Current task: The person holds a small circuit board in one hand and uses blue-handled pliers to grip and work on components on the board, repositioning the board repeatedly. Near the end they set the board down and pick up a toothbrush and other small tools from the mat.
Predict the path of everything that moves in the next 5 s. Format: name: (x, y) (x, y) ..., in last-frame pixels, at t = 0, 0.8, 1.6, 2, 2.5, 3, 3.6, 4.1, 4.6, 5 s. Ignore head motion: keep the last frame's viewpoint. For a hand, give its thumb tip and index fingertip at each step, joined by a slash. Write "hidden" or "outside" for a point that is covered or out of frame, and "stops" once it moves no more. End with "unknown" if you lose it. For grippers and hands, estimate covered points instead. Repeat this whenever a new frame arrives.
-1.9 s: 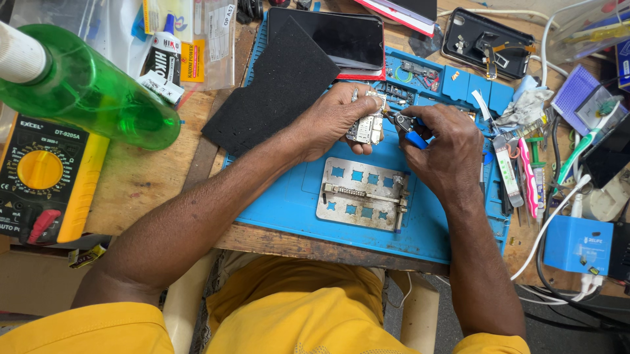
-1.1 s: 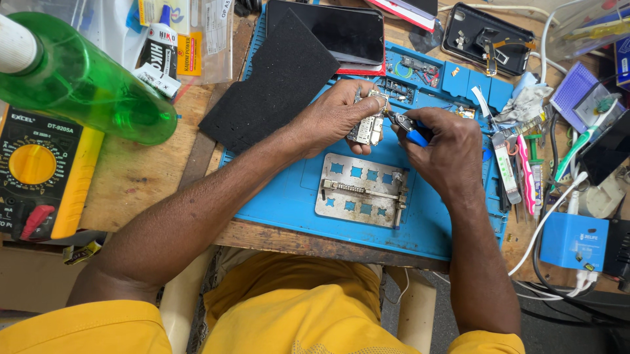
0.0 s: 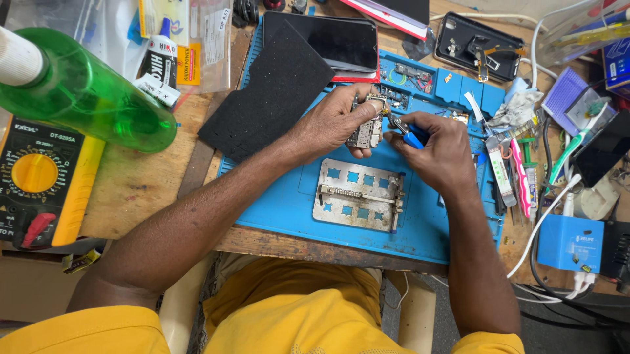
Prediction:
small circuit board: (368, 123) (370, 120) (373, 124) (374, 123) (376, 125) (372, 115) (364, 111) (359, 111) (356, 110) (354, 110)
blue-handled cutting pliers: (407, 134) (406, 127) (406, 130) (407, 129) (408, 131) (421, 126) (420, 138) (418, 134) stops
left hand: (379, 103)/(386, 107) (375, 98)/(386, 101) (378, 102)/(389, 103) (380, 103)/(390, 103) (376, 99)/(392, 108) (368, 85)/(387, 98) (367, 101)/(382, 95) (367, 103)/(380, 98) (367, 101)/(375, 103) (367, 101)/(374, 101)
right hand: (388, 138)/(395, 127) (399, 131)/(406, 110) (406, 134)/(408, 118) (403, 133)/(406, 112) (405, 132)/(407, 115) (398, 125)/(402, 119) (414, 148)/(409, 116) (412, 146)/(414, 118) stops

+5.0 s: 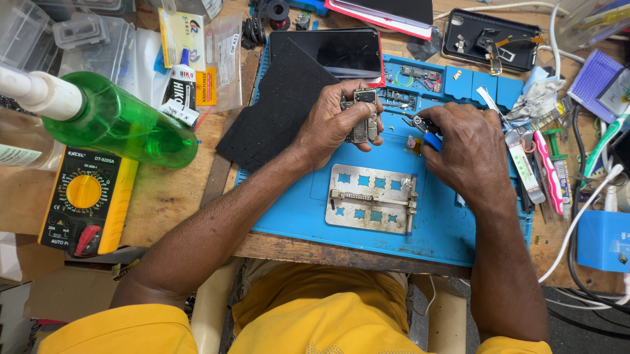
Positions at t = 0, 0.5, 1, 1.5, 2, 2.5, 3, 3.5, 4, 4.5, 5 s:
small circuit board: (361, 116) (362, 117) (362, 118) (362, 112) (363, 109) (364, 113) (380, 109) (393, 106) (396, 119) (392, 105) (393, 109)
blue-handled cutting pliers: (429, 134) (429, 134) (429, 135) (429, 132) (415, 135) (414, 135) (411, 133) (436, 116) (435, 119) (418, 131) (410, 135)
left hand: (373, 106)/(381, 106) (372, 106)/(381, 107) (372, 107)/(381, 107) (367, 99)/(380, 99) (388, 118)/(382, 99) (355, 88)/(384, 93) (363, 97)/(393, 89) (369, 103)/(403, 90) (382, 133)/(405, 93) (385, 146)/(397, 71) (385, 149)/(398, 75)
right hand: (424, 144)/(423, 119) (423, 145)/(423, 119) (422, 145)/(422, 120) (419, 145)/(422, 118) (410, 148)/(404, 107) (410, 142)/(405, 116) (407, 138)/(408, 113) (406, 120)/(412, 107) (409, 117)/(415, 97) (410, 137)/(408, 104) (403, 140)/(404, 113)

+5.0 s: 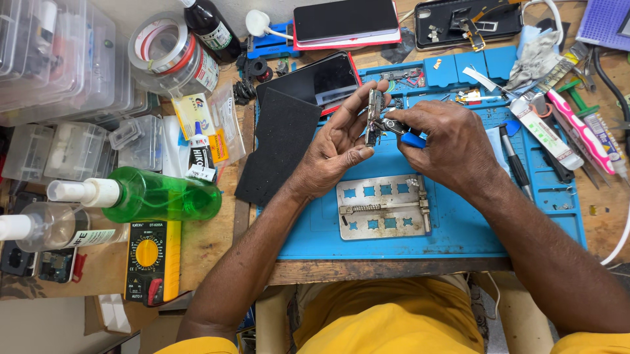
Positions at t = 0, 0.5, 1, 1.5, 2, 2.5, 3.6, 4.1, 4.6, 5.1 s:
small circuit board: (374, 117) (374, 119) (374, 118) (375, 121) (360, 109) (363, 117) (372, 124) (380, 122) (358, 148) (356, 150)
blue-handled cutting pliers: (408, 134) (408, 135) (407, 137) (406, 139) (419, 119) (425, 128) hidden (434, 135) stops
left hand: (375, 156)/(371, 85) (372, 157)/(371, 86) (376, 154)/(370, 90) (378, 155)/(375, 93) (345, 119)/(362, 84) (354, 115)/(362, 103) (361, 128)/(377, 107) (370, 123)/(380, 106) (363, 137)/(366, 124) (356, 175)/(358, 126)
right hand: (403, 141)/(393, 115) (403, 142)/(393, 122) (398, 143)/(396, 128) (388, 148)/(398, 137) (403, 131)/(416, 109) (417, 143)/(427, 117) (387, 129)/(383, 119) (413, 97)/(412, 91) (516, 118)/(510, 108) (550, 141)/(564, 119)

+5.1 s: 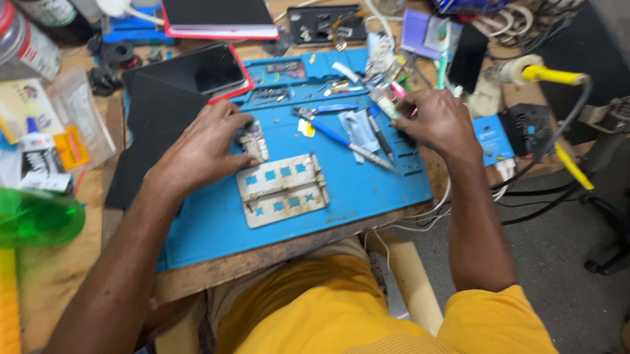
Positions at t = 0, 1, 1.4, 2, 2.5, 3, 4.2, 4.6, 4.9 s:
slim metal scalpel: (373, 158) (373, 158) (374, 163) (349, 120) (328, 116) (329, 114) (332, 119) (334, 120) (338, 112)
right hand: (399, 123)/(404, 107) (386, 132)/(386, 118) (386, 179)/(381, 154) (315, 138)/(321, 131) (299, 129)/(296, 127) (298, 128)/(296, 127) (299, 129)/(296, 128) (300, 132)/(298, 130) (303, 118)/(302, 118)

